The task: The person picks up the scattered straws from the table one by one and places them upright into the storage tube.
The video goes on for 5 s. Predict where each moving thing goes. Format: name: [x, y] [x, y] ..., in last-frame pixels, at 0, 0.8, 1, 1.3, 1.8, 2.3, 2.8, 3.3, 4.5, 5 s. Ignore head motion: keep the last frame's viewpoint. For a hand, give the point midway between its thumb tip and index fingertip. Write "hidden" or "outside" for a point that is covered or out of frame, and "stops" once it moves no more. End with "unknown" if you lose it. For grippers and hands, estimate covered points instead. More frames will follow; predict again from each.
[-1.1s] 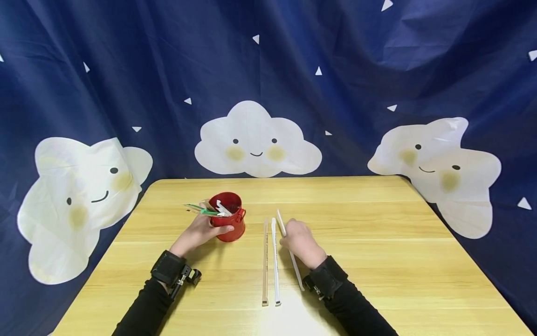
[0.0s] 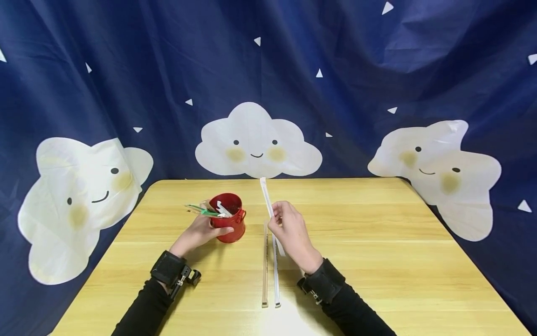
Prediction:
white paper-wrapped straw: [272, 216] [265, 203] [262, 202] [255, 196] [237, 196] [230, 200] [225, 207] stops
right hand: [273, 215] [263, 208] [259, 206] [252, 200] [237, 194] [230, 201] [229, 201] [235, 200] [283, 251] [276, 259]

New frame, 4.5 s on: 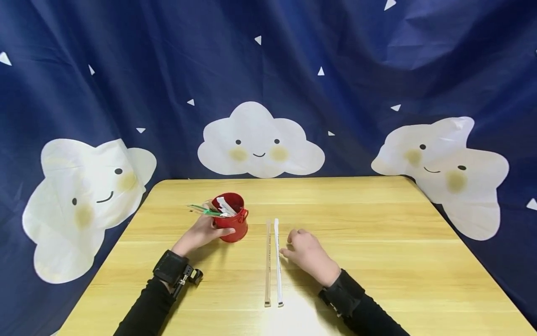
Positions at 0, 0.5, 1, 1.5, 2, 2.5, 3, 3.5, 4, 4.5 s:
white paper-wrapped straw: [278, 261] [278, 262] [285, 261] [289, 257] [289, 255] [284, 241] [278, 233] [272, 221] [264, 210] [263, 200]
right hand: [285, 251] [278, 259] [284, 250] [286, 246] [286, 248] [281, 237] [274, 229] [272, 219] [264, 212] [260, 205]

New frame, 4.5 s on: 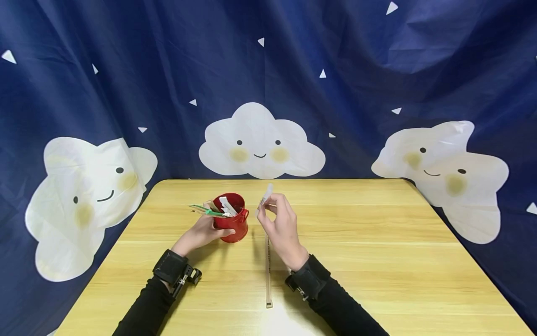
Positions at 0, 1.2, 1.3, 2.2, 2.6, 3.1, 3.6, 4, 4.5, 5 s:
white paper-wrapped straw: [264, 201] [236, 202] [236, 202] [233, 207] hidden hidden hidden hidden hidden hidden
right hand: [262, 205] [236, 201] [235, 201] [249, 202] [266, 236] [267, 254] [270, 254] [269, 254] [272, 254] [272, 245]

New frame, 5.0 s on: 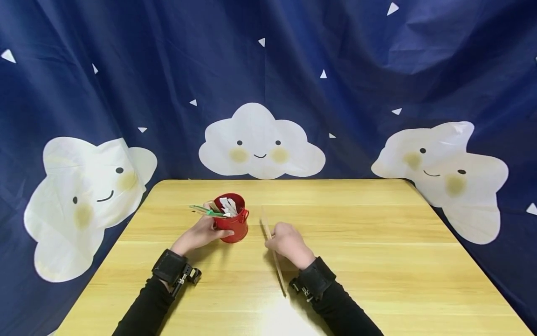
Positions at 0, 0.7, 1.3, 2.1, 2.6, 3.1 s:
brown paper-wrapped straw: [274, 254] [269, 216] [264, 196] [239, 187] [232, 193] [225, 205]
right hand: [272, 246] [269, 215] [265, 197] [241, 187] [232, 195] [230, 197]

